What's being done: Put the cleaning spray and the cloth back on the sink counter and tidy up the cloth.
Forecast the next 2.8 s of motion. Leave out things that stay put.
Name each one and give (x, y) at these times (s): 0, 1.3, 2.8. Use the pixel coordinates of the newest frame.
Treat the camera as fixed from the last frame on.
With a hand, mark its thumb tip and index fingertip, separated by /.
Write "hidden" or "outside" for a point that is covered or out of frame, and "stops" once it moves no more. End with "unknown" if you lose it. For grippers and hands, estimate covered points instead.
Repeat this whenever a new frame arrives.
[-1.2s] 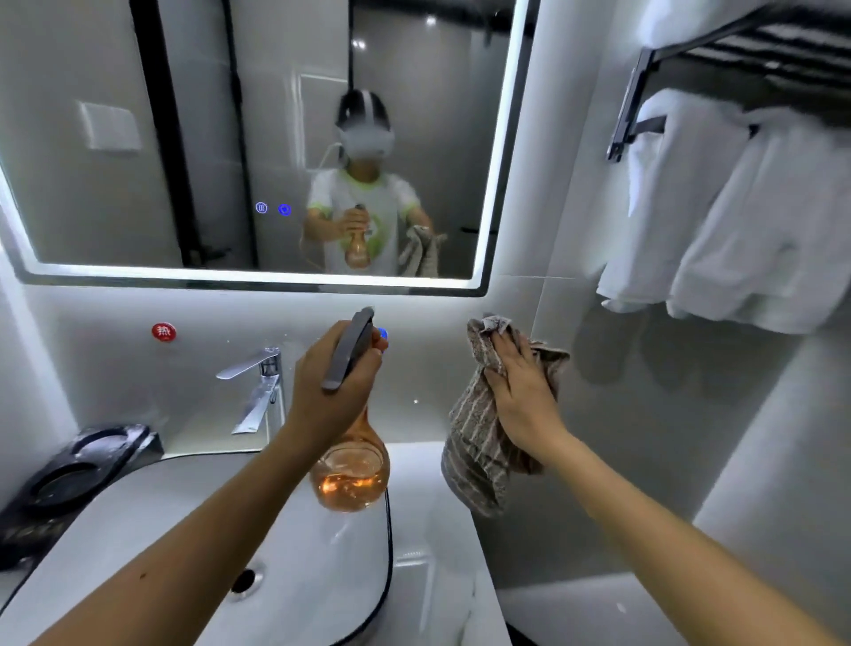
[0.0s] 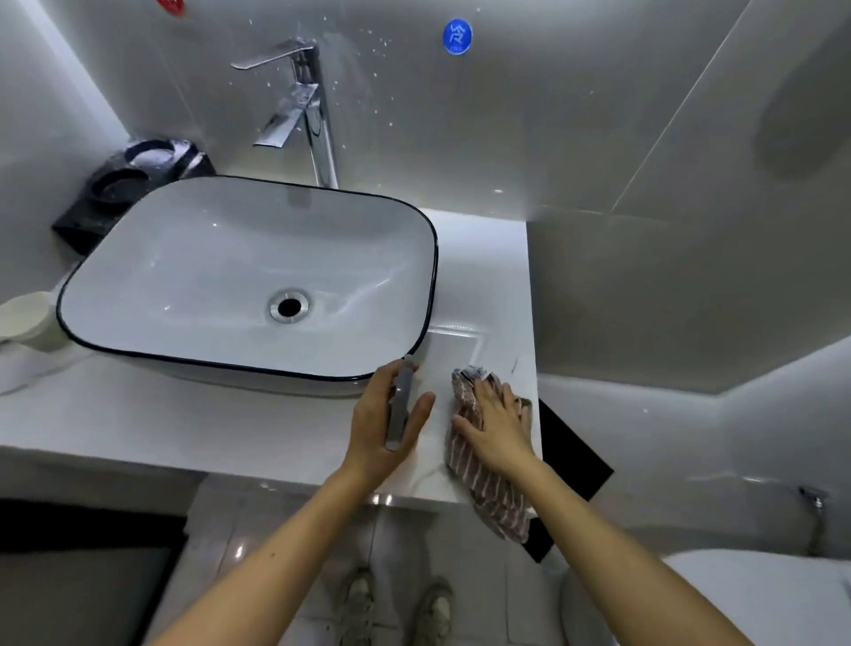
orange spray bottle with gray trigger: (398, 410) (398, 435) (398, 435)
brown striped cloth: (487, 456) (485, 453) (529, 522)
left hand: (432, 393)/(415, 367) (477, 476)/(481, 474) (505, 469)/(519, 456)
right hand: (454, 410)/(480, 373) (491, 414)/(508, 380) (556, 516)/(558, 497)

